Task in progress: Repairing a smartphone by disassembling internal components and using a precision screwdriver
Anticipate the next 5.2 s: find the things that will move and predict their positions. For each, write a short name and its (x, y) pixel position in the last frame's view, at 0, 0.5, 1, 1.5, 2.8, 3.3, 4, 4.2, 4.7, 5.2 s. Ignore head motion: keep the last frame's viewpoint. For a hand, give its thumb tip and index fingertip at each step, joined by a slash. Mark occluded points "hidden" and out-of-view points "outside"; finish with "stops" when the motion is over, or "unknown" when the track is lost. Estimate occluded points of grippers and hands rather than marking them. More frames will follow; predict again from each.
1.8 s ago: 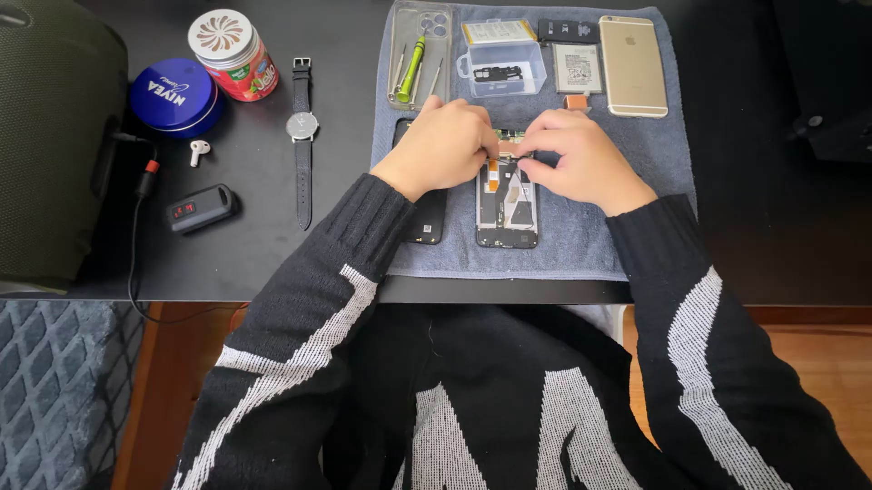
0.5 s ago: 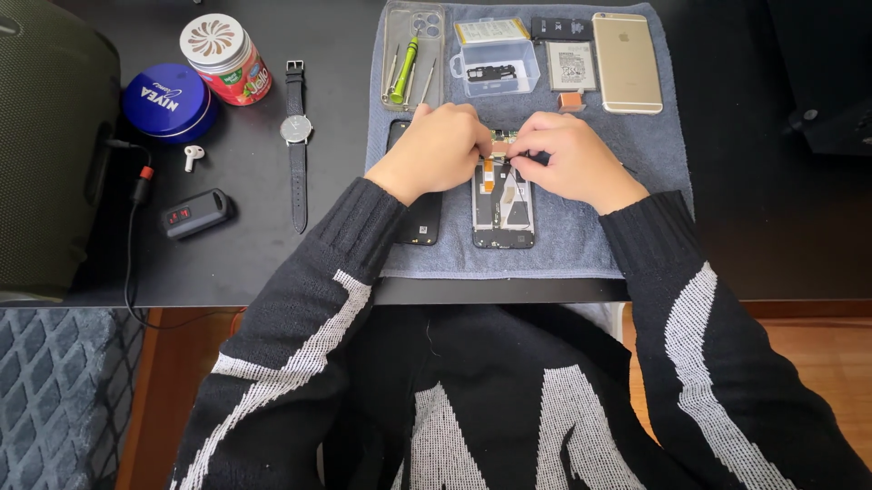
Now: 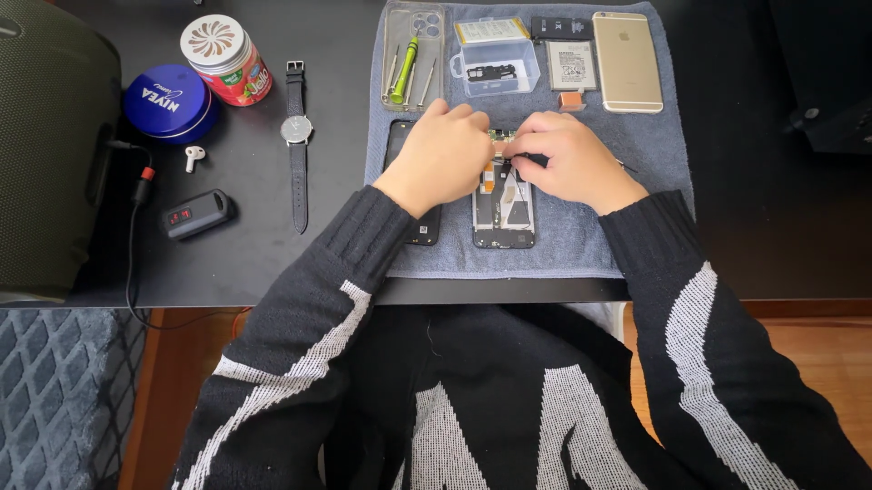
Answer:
left hand: (473, 152)/(473, 162) (468, 157)/(473, 164) (470, 159)/(473, 162) (483, 159)/(496, 163) (484, 162)/(494, 165) (487, 166)/(497, 164) (477, 141)/(464, 138) (483, 152)/(472, 133) (480, 149)/(475, 141) (478, 155)/(474, 148)
right hand: (515, 160)/(508, 157) (506, 163)/(498, 160) (513, 155)/(509, 154) (520, 159)/(519, 164) (519, 155)/(518, 149) (512, 157)/(518, 148) (558, 114)/(554, 119) (563, 115)/(560, 120) (620, 131)/(615, 124) (616, 149)/(613, 140)

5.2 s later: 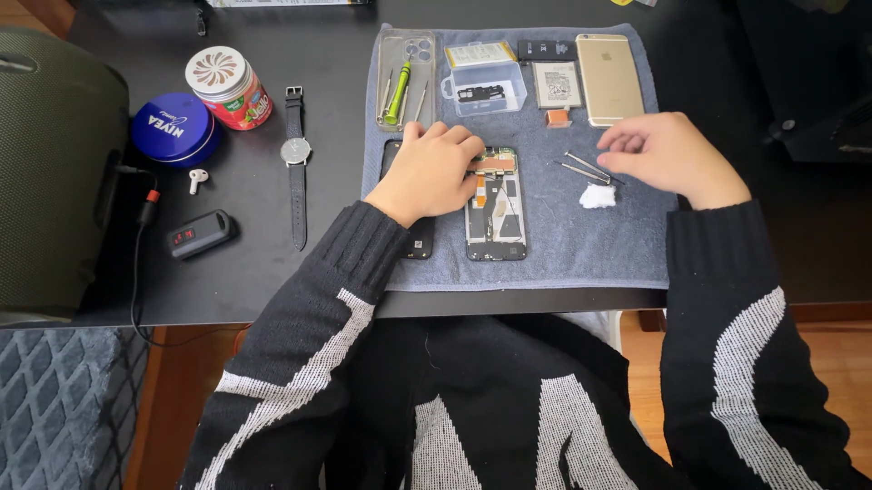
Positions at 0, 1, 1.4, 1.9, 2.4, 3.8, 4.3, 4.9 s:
thin silver precision screwdriver: (590, 166) (586, 166) (590, 170) (642, 144) hidden (509, 60) (501, 62) (509, 59)
left hand: (469, 173)/(465, 166) (477, 189)/(486, 159) (476, 187)/(484, 160) (480, 190)/(485, 160) (477, 188)/(485, 161) (473, 174)/(473, 163) stops
right hand: (601, 164)/(598, 155) (590, 182)/(592, 180) (592, 181)/(591, 183) (632, 147)/(645, 139) (644, 187)/(667, 183) (546, 53)/(532, 56) (542, 51)/(527, 59) (553, 53)/(535, 57)

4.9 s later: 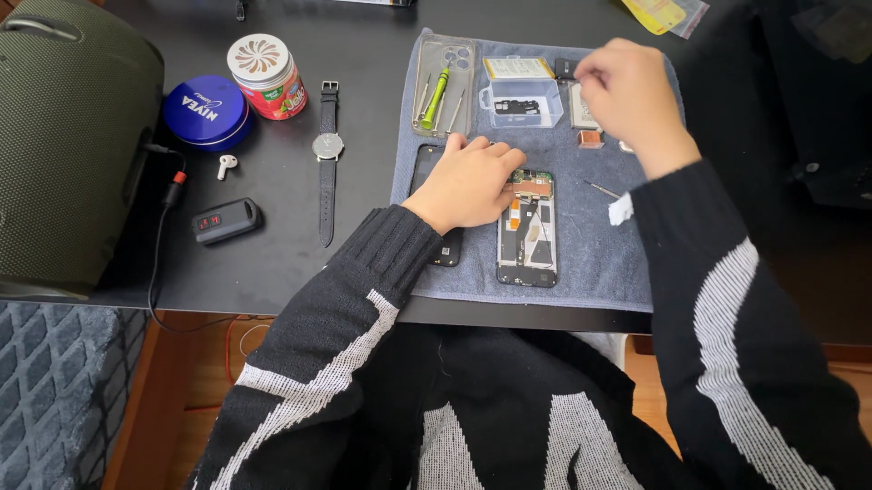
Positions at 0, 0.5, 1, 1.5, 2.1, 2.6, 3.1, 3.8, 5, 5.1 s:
thin silver precision screwdriver: (578, 82) (599, 161) (597, 160) (625, 146) (642, 154) (638, 150) (635, 152) (634, 148) (630, 158) (627, 162)
black motherboard cover plate: (516, 106) (516, 106) (516, 106) (516, 106) (516, 106) (526, 108) (533, 103) (535, 154) (550, 163) (550, 163)
left hand: (504, 186)/(504, 176) (512, 194)/(508, 175) (514, 192)/(508, 173) (476, 128)/(484, 127) (516, 113)/(523, 99) (517, 117)/(520, 99) (519, 91)/(532, 98) (531, 142)/(544, 137) (507, 94)/(514, 112) (506, 92)/(515, 112)
right hand: (594, 76)/(576, 78) (604, 161)/(595, 161) (600, 159)/(593, 159) (629, 145)/(618, 143) (637, 154)/(629, 151) (630, 152)/(621, 149) (630, 152)/(621, 151) (626, 152)/(623, 145) (627, 157)/(619, 154) (628, 164)/(617, 163)

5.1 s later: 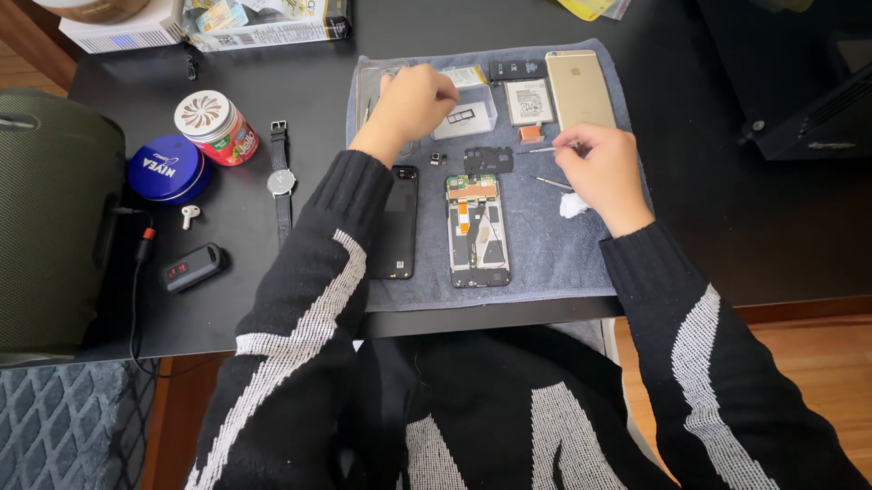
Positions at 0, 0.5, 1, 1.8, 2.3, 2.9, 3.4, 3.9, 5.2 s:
black motherboard cover plate: (488, 161) (493, 160) (486, 96) (453, 111) stops
crumpled white wipe: (572, 206) (572, 206) (572, 206) (572, 206) (572, 206) (584, 216) (541, 217) (541, 209) (541, 199)
left hand: (436, 100)/(449, 118) (488, 157)/(469, 152) (475, 90)/(471, 94) (438, 142)/(441, 141) (426, 165)/(429, 158) (490, 193)/(496, 192) (524, 221)/(527, 217) (525, 217)/(529, 215) (523, 216)/(523, 212)
right hand: (563, 150)/(553, 150) (565, 162)/(557, 161) (561, 164)/(554, 167) (555, 166)/(551, 165) (561, 167)/(563, 152) (583, 230)/(575, 222) (543, 225)/(533, 211) (539, 206)/(536, 211) (532, 208)/(534, 194)

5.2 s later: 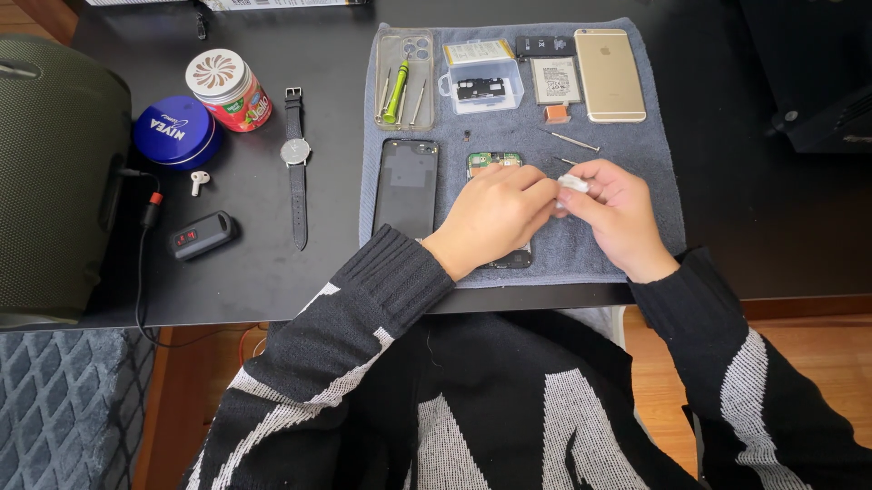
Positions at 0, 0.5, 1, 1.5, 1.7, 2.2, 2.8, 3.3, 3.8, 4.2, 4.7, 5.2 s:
crumpled white wipe: (572, 185) (567, 189) (558, 195) (559, 197) (561, 200) (561, 202) (565, 206) (564, 192) (561, 204) stops

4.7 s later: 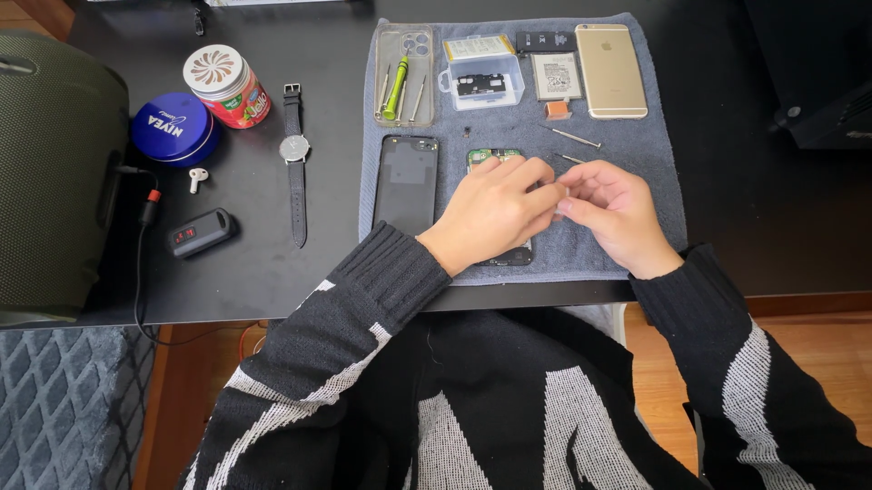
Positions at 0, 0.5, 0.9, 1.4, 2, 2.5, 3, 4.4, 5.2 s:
right hand: (558, 205)/(561, 180) (559, 207)/(561, 182) (560, 209)/(561, 176) (567, 202)/(554, 188) (570, 190)/(569, 177) stops

